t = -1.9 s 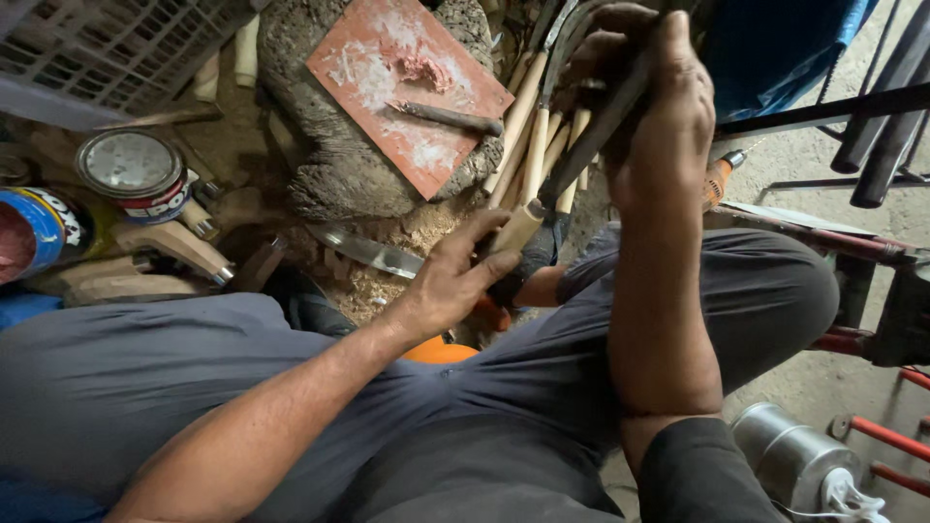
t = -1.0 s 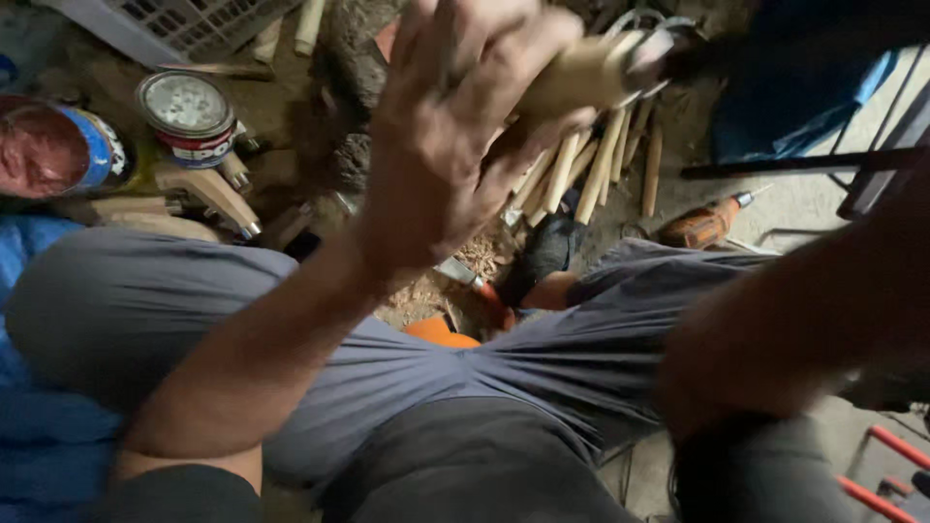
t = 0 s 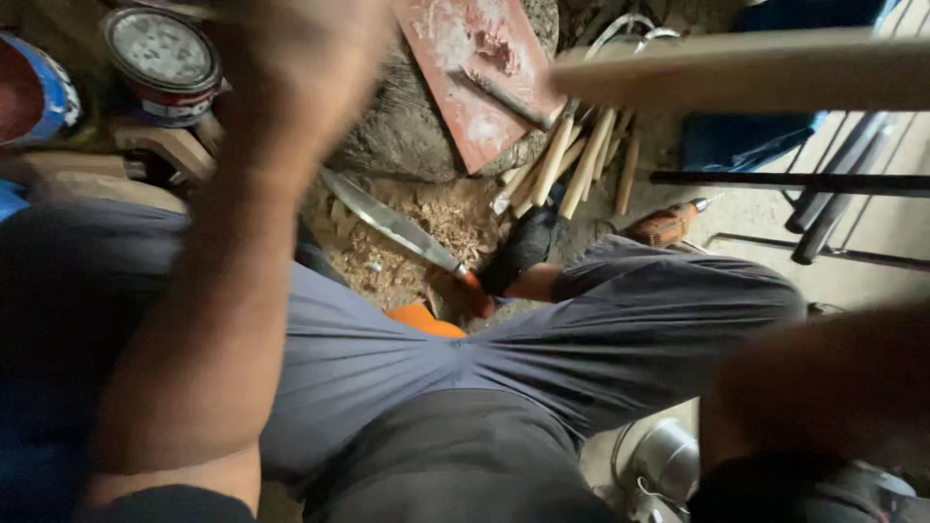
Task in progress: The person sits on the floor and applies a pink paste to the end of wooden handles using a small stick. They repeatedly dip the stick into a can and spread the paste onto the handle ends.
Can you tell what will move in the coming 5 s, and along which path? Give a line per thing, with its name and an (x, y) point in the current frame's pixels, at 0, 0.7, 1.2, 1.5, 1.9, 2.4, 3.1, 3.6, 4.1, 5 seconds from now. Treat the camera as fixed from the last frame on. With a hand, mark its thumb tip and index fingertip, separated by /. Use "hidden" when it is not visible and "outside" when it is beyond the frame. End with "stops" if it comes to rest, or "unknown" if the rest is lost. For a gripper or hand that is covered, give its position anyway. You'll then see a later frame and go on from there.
sickle with pale wooden handle: (697, 73) (551, 91) (803, 46) (737, 24) (576, 83) (554, 44) (530, 34) (596, 75) (556, 59) (494, 35)
left hand: (360, 17)/outside (495, 126)/(500, 79) (420, 1)/outside outside (548, 127)/(542, 110) (538, 122)/(533, 98) (509, 113)/(518, 51) (516, 96)/(521, 62) (791, 41)/(891, 25) (479, 109)/(484, 77)
right hand: outside/(872, 65) (631, 70)/(614, 103) outside/(858, 91) (694, 89)/(672, 105) (673, 34)/(643, 61) (516, 163)/(502, 133) (545, 135)/(546, 105) (759, 37)/(726, 65) unknown

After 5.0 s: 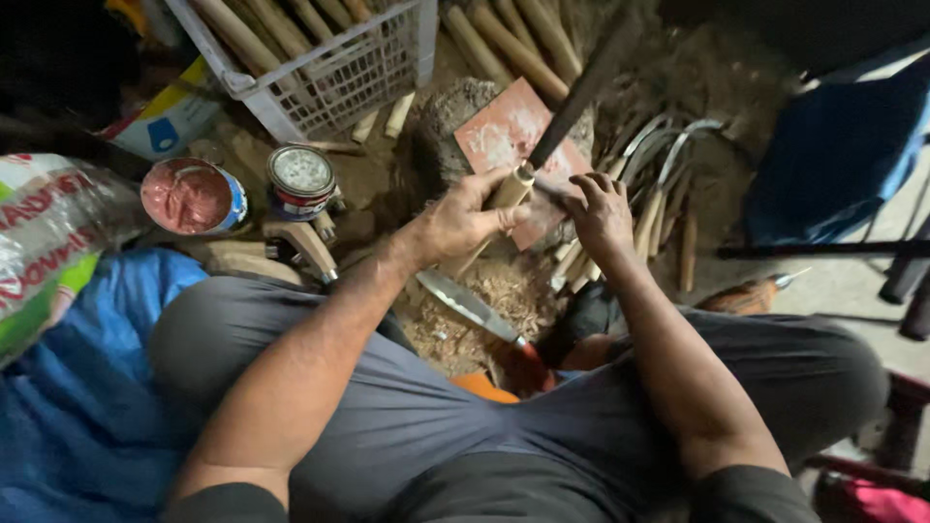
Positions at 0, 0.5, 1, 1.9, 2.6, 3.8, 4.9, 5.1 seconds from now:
sickle with pale wooden handle: (538, 157) (538, 121) (534, 135) (562, 162) (575, 173) (565, 173) (553, 158) (551, 168)
small flat paste-spreading stick: (557, 192) (557, 180) (593, 192) (589, 194) (599, 201) (594, 202) (609, 199) (598, 208)
left hand: (527, 212)/(532, 187) (538, 181)/(540, 171) (536, 180)/(526, 161) (555, 190)/(548, 170) (568, 204)/(558, 193) (556, 198)/(548, 173) (553, 208)/(564, 187) (550, 209)/(563, 180)
right hand: (564, 191)/(570, 168) (586, 182)/(580, 181) (632, 210)/(640, 191) (626, 209)/(632, 185) (638, 208)/(644, 189) (632, 212)/(639, 190) (651, 216)/(653, 193) (648, 222)/(647, 197)

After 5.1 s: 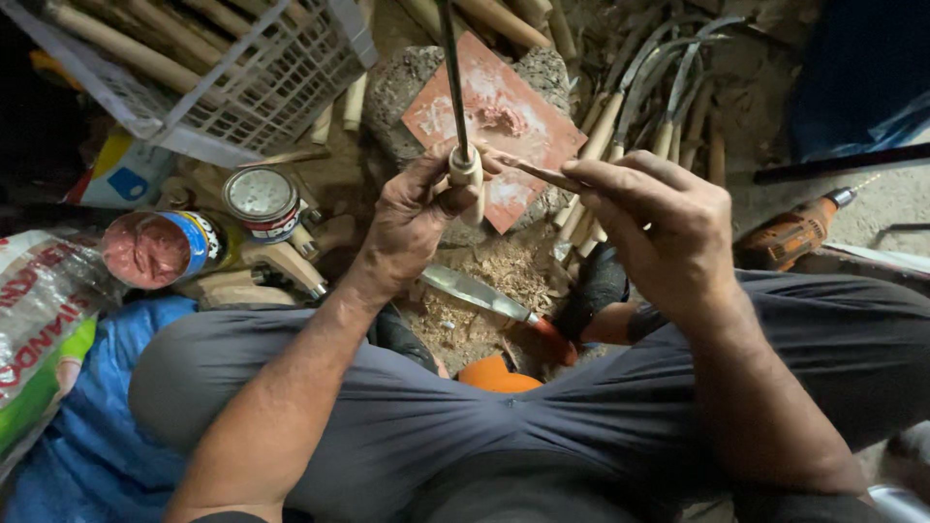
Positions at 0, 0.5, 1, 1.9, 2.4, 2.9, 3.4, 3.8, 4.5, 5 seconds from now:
sickle with pale wooden handle: (464, 142) (480, 151) (476, 150) (512, 207) (489, 172) (502, 188) (507, 200) (501, 188) (499, 185) (511, 213)
small flat paste-spreading stick: (545, 174) (537, 179) (518, 195) (590, 177) (550, 216) (549, 215) (562, 183) (554, 212) (552, 205) (561, 177)
left hand: (474, 193)/(481, 154) (481, 202)/(485, 158) (473, 198)/(464, 164) (472, 232)/(489, 201) (466, 220)/(473, 167) (475, 228)/(488, 176) (475, 238)/(492, 189) (472, 231)/(485, 184) (472, 228)/(486, 181) (474, 243)/(493, 201)
right hand: (591, 191)/(579, 161) (570, 201)/(554, 171) (555, 238)/(540, 198) (613, 188)/(604, 171) (579, 235)/(572, 211) (580, 230)/(571, 208) (588, 200)/(579, 183) (583, 234)/(580, 199) (587, 227)/(584, 202) (589, 201)/(590, 178)

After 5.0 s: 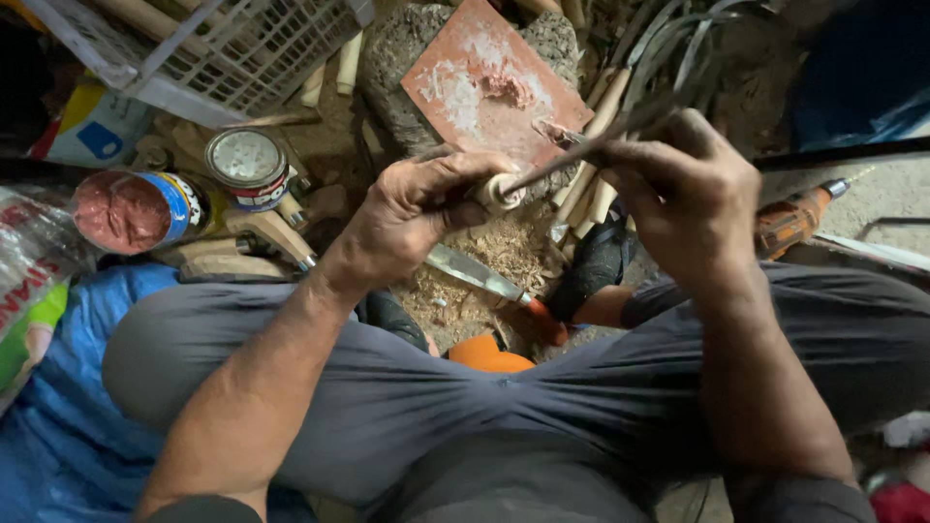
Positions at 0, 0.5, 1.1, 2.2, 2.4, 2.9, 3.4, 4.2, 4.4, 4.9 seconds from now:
sickle with pale wooden handle: (523, 180) (501, 137) (503, 122) (482, 107) (491, 117) (497, 131) (512, 137) (488, 77) (485, 83) (483, 89)
small flat paste-spreading stick: (578, 144) (568, 160) (551, 158) (567, 161) (553, 169) (548, 171) (577, 136) (565, 135) (569, 123) (569, 140)
left hand: (481, 212)/(505, 166) (478, 187)/(487, 134) (487, 177)/(490, 126) (484, 171)/(470, 128) (488, 175)/(472, 135) (495, 178)/(475, 139) (484, 182)/(485, 150) (463, 155)/(477, 101) (470, 143)/(478, 100) (485, 149)/(483, 100)
right hand: (607, 171)/(610, 146) (604, 188)/(594, 149) (586, 195)/(572, 157) (600, 192)/(589, 153) (589, 197)/(578, 159) (581, 196)/(569, 160) (601, 158)/(595, 122) (599, 178)/(590, 136) (604, 166)/(598, 120) (599, 177)/(587, 139)

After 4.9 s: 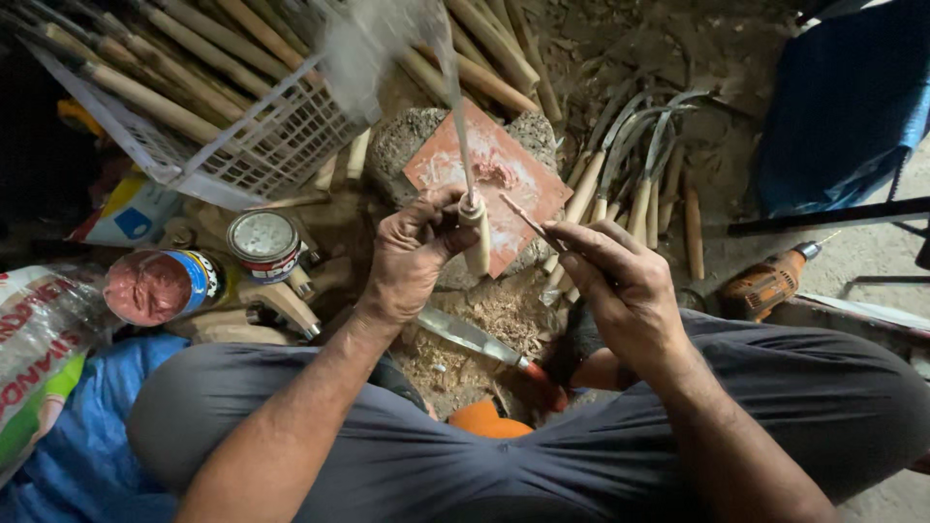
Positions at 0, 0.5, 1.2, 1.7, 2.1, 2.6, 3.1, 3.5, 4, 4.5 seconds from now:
sickle with pale wooden handle: (471, 189) (502, 188) (455, 177) (492, 207) (490, 217) (482, 206) (484, 205) (463, 187) (440, 170) (423, 159)
small flat paste-spreading stick: (541, 230) (528, 235) (523, 243) (525, 237) (547, 221) (532, 227) (523, 231) (536, 233) (542, 212) (502, 223)
left hand: (474, 235)/(471, 197) (486, 238)/(482, 202) (455, 216)/(453, 178) (480, 241)/(490, 205) (472, 250)/(487, 215) (479, 250)/(480, 212) (483, 251)/(480, 210) (465, 230)/(458, 193) (445, 212)/(452, 189) (431, 201)/(432, 176)
right hand: (568, 258)/(555, 230) (557, 266)/(543, 234) (550, 274)/(537, 245) (563, 259)/(550, 232) (573, 240)/(559, 217) (567, 248)/(559, 224) (551, 256)/(539, 240) (554, 250)/(552, 227) (549, 244)/(553, 216) (510, 234)/(507, 221)

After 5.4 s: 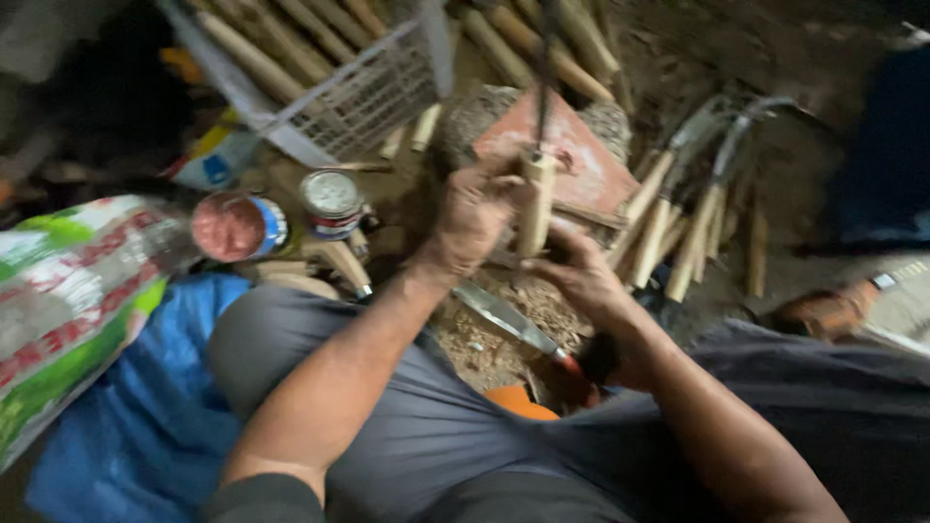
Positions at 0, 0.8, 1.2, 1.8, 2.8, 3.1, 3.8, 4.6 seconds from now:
sickle with pale wooden handle: (539, 145) (306, 8) outside outside (414, 4) (411, 23) (411, 23) hidden
sickle with pale wooden handle: (715, 189) (715, 189) (715, 189) (715, 189) (715, 189) (715, 189) (715, 189) (752, 160)
left hand: (536, 189)/(549, 156) (380, 58)/(363, 33) outside (423, 37)/(431, 32) (417, 44)/(435, 23) (386, 36)/(381, 3) (595, 229)/(608, 208) (577, 255)/(588, 240)
right hand: (526, 265)/(523, 222) (632, 241)/(628, 192) (653, 236)/(650, 213) (636, 258)/(632, 228) (615, 285)/(607, 258) (614, 305)/(621, 294) (700, 257)/(709, 249) (721, 214)/(721, 229)

